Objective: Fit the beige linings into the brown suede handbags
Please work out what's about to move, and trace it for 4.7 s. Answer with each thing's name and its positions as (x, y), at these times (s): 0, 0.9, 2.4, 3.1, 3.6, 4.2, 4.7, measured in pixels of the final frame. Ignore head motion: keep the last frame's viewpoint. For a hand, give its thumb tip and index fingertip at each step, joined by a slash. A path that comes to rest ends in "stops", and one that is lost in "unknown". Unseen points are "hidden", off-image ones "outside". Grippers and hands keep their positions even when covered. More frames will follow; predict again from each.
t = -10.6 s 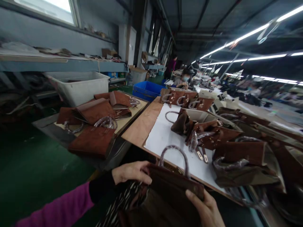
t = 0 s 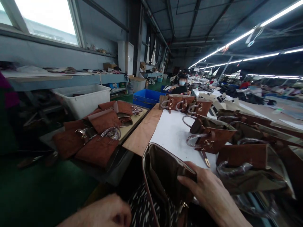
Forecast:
brown suede handbag with beige lining: (168, 186) (159, 202) (157, 212) (158, 215) (159, 213) (157, 214) (156, 215)
left hand: (128, 226)/(126, 224) (138, 175)/(146, 178) (151, 185)/(154, 186) (159, 191)/(162, 192) (160, 192)/(170, 198) (158, 197)/(156, 201) (158, 192)/(153, 198)
right hand: (181, 177)/(180, 174) (184, 196)/(177, 188) (174, 209)/(168, 198) (172, 201)/(169, 200) (173, 198)/(169, 197) (171, 203)/(170, 187) (172, 197)/(169, 199)

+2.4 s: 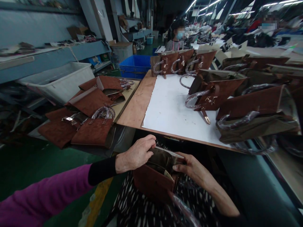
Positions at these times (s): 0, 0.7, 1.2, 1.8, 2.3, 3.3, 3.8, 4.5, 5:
left hand: (150, 153)/(153, 153) (158, 157)/(162, 157) (159, 158)/(170, 160) (158, 162)/(156, 166) (158, 157)/(154, 162) (147, 158)/(157, 152) (150, 151)/(154, 153) (150, 148)/(151, 154) (150, 149)/(151, 154)
right hand: (175, 168)/(169, 159) (172, 162)/(170, 161) (173, 160)/(170, 159) (172, 162)/(170, 150) (172, 158)/(169, 160) (179, 156)/(176, 156) (178, 155)/(175, 158) (170, 152)/(167, 151) (164, 150)/(162, 150)

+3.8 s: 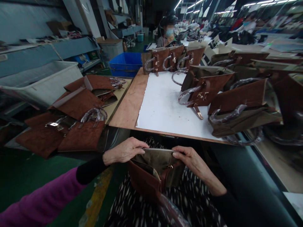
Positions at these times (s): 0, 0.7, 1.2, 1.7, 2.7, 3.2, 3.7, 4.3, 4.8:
brown suede handbag with beige lining: (154, 173) (151, 174) (151, 174) (150, 175) (153, 172) (154, 173) (151, 181) (170, 166) (155, 172)
left hand: (145, 152)/(149, 154) (145, 150)/(147, 155) (145, 151)/(146, 156) (148, 151)/(143, 156) (147, 148)/(140, 155) (147, 149)/(140, 154) (151, 155)/(146, 161) (136, 171)/(128, 144) (138, 177)/(133, 147)
right hand: (174, 153)/(171, 157) (165, 151)/(163, 150) (159, 149)/(157, 150) (153, 148)/(153, 153) (173, 149)/(172, 150) (176, 149)/(173, 152) (155, 157)/(153, 154) (166, 138)/(167, 143) (156, 145)/(162, 149)

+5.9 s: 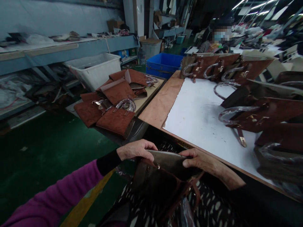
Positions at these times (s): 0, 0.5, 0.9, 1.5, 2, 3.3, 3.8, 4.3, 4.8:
left hand: (155, 159)/(159, 155) (157, 153)/(160, 155) (165, 155)/(164, 154) (175, 155)/(172, 157) (173, 149)/(168, 154) (154, 159)/(151, 163) (156, 158)/(150, 165) (158, 159)/(150, 166) (152, 158)/(144, 167)
right hand: (183, 164)/(176, 164) (182, 165)/(177, 163) (182, 164)/(177, 161) (182, 160)/(177, 159) (189, 159)/(182, 149) (169, 155)/(165, 156) (166, 159)/(165, 161) (164, 160)/(167, 165) (183, 161)/(180, 164)

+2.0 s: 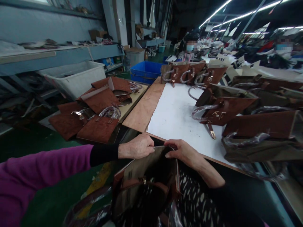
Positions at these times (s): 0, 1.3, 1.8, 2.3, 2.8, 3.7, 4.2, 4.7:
brown suede handbag with beige lining: (147, 188) (144, 181) (144, 185) (145, 188) (148, 186) (166, 158) (161, 168) (160, 175)
left hand: (152, 150)/(148, 156) (135, 163)/(133, 168) (138, 161)/(132, 169) (139, 162)/(132, 171) (133, 163)/(126, 172) (120, 134)/(123, 127) (133, 153)/(139, 142) (138, 149)/(143, 151)
right hand: (167, 157)/(162, 149) (150, 156)/(147, 158) (148, 161)/(147, 164) (146, 162)/(149, 166) (164, 160)/(162, 164) (181, 146)/(175, 138) unknown

